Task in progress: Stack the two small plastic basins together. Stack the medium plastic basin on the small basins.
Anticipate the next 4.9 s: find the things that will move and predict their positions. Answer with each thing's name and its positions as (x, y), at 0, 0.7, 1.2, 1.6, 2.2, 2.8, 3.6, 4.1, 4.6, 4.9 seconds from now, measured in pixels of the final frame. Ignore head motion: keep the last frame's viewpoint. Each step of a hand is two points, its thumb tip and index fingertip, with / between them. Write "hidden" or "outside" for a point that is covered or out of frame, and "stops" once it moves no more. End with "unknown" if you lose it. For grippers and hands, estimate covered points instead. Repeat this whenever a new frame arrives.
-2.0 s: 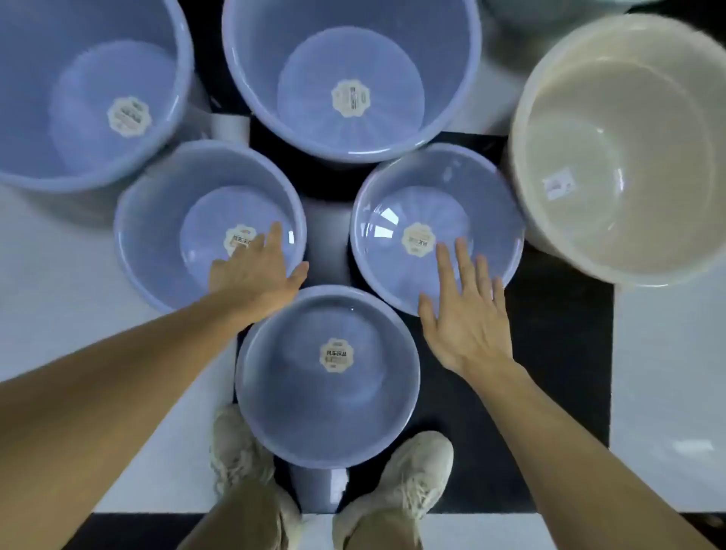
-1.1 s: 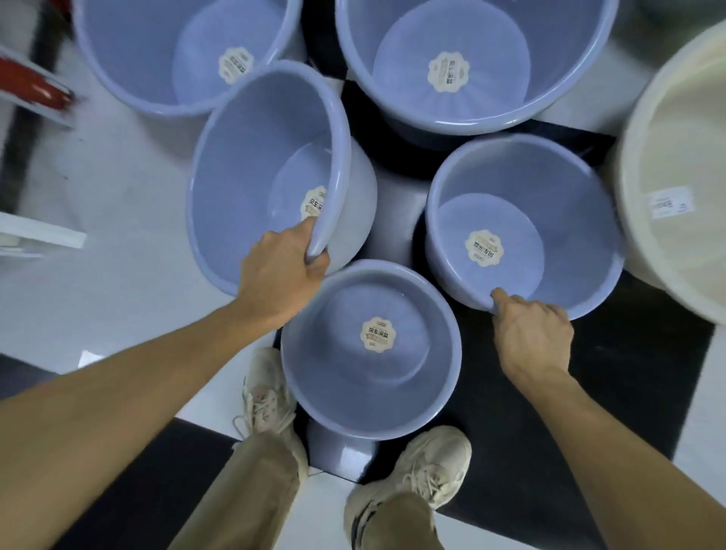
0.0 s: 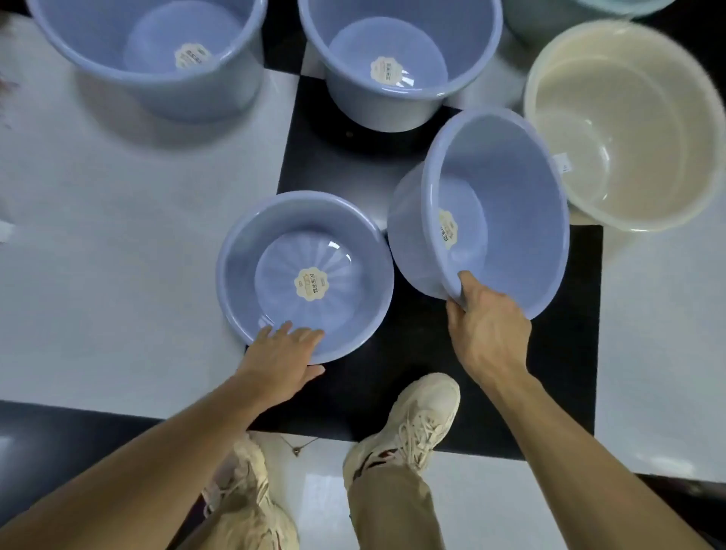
small blue plastic basin: (483, 212) (310, 278) (317, 279) (347, 293) stops
medium blue plastic basin: (153, 40) (153, 40) (153, 40) (153, 40) (153, 40) (153, 40) outside outside (406, 5) (396, 47)
left hand: (322, 360)/(320, 326) (191, 258)/(180, 243) (271, 298)/(229, 263) (292, 259)/(265, 208) (170, 0)/outside outside outside outside outside outside
right hand: (455, 295)/(462, 302) (337, 372)/(323, 356) (353, 310)/(377, 285) (387, 266)/(410, 239) outside outside outside outside (460, 41)/(491, 21) (439, 69)/(466, 60)

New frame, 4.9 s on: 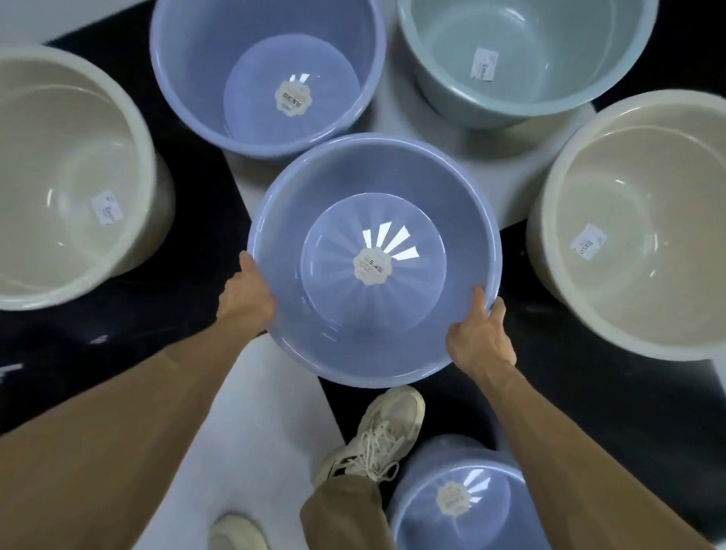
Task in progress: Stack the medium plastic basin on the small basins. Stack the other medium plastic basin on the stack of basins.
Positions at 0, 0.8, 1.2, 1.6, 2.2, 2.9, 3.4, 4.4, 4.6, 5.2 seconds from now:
small blue plastic basin: (467, 501) (467, 501) (467, 501) (467, 501) (467, 501) (467, 501) (467, 501) (457, 513) (462, 516) (501, 438)
medium blue plastic basin: (374, 260) (382, 299) (382, 299) (382, 299) (382, 299) hidden hidden hidden hidden hidden
medium blue plastic basin: (269, 62) (269, 62) (269, 46) (248, 15) (281, 16) (371, 264) stops
left hand: (270, 289)/(253, 267) (191, 85)/(172, 24) (176, 82)/(172, 46) (131, 4)/outside (67, 9)/outside (250, 253)/(246, 227) (339, 278)/(339, 214) (415, 503)/(449, 474) (416, 503)/(453, 472) (413, 375)/(465, 335)
right hand: (459, 327)/(474, 285) (333, 94)/(357, 55) (334, 113)/(356, 101) (333, 47)/(355, 36) (459, 95)/outside (442, 361)/(489, 329) (460, 388)/(521, 365) outside outside outside/(666, 526)

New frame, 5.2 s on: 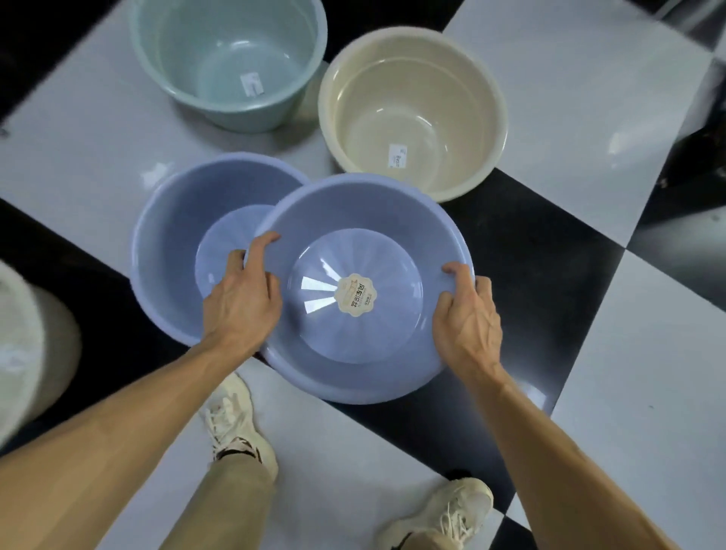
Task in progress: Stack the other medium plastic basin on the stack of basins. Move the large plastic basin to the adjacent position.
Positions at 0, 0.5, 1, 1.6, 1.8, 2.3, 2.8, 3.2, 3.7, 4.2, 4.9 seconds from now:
small blue plastic basin: (358, 288) (230, 248) (241, 262) stops
large cream plastic basin: (413, 111) (413, 111) (413, 111) (413, 111) (413, 111) (410, 132) (420, 52) outside outside (249, 50) (160, 0)
left hand: (261, 275)/(272, 232) (156, 267)/(152, 213) (193, 250)/(184, 209) (334, 125)/(313, 77) (371, 133)/(347, 93) (358, 167)/(342, 142) (340, 62)/(328, 47) outside (188, 48)/(175, 32) (223, 100)/(205, 92) (112, 57)/(92, 61)
right hand: (453, 292)/(449, 265) (298, 265)/(297, 223) (286, 251)/(297, 214) (424, 104)/(426, 72) (470, 106)/(471, 80) (494, 144)/(490, 128) (527, 20)/(522, 6) outside outside outside outside

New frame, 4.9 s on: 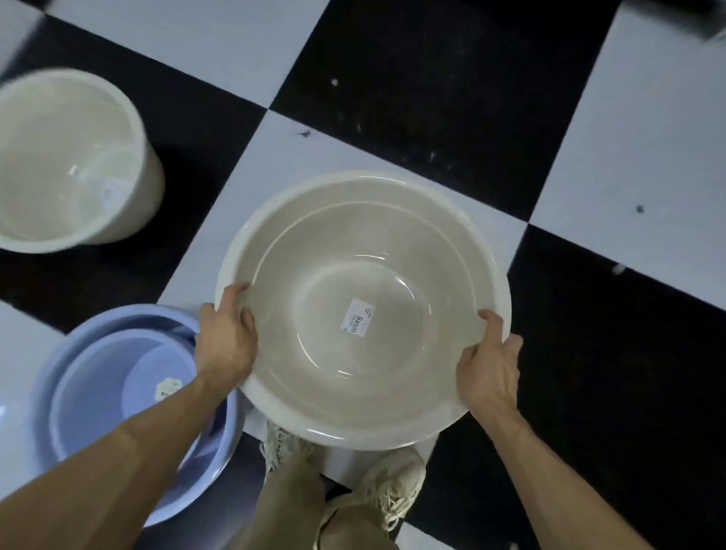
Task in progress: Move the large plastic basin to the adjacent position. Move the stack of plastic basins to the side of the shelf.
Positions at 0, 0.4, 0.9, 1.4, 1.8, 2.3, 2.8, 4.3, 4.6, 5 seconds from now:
small blue plastic basin: (125, 406) (125, 406) (125, 406) (125, 406) (125, 406) (125, 406) (125, 406) outside outside (15, 143)
medium blue plastic basin: (136, 413) (136, 413) (136, 413) (136, 413) (136, 413) (136, 413) (143, 414) outside outside (21, 152)
large cream plastic basin: (363, 310) (217, 174) outside (28, 147) (64, 173) (64, 173) (64, 173) hidden hidden hidden
left hand: (242, 306)/(242, 283) (64, 207)/(55, 176) outside outside (22, 216)/outside outside (98, 472)/(85, 482) outside outside outside
right hand: (477, 348)/(485, 310) (338, 164)/(335, 114) (96, 41)/outside (79, 85)/(68, 52) (86, 126)/(87, 99) (22, 245)/(6, 220) (145, 348)/(152, 325) outside (51, 93)/(68, 90) (72, 111)/(78, 87)

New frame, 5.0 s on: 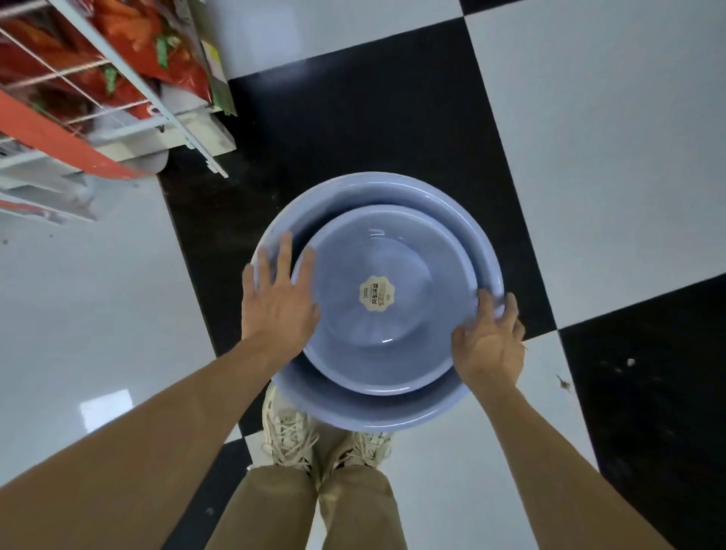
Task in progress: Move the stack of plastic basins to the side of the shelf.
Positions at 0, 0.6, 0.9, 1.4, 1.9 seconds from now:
small blue plastic basin: (383, 299) (368, 297) (284, 303) (82, 325) outside
medium blue plastic basin: (377, 302) (362, 298) (290, 301) (107, 321) outside
left hand: (318, 299)/(307, 243) (302, 330)/(283, 268) (210, 342)/(187, 279) outside outside
right hand: (463, 321)/(486, 290) (409, 335)/(450, 284) (323, 335)/(357, 282) (111, 355)/(133, 297) outside

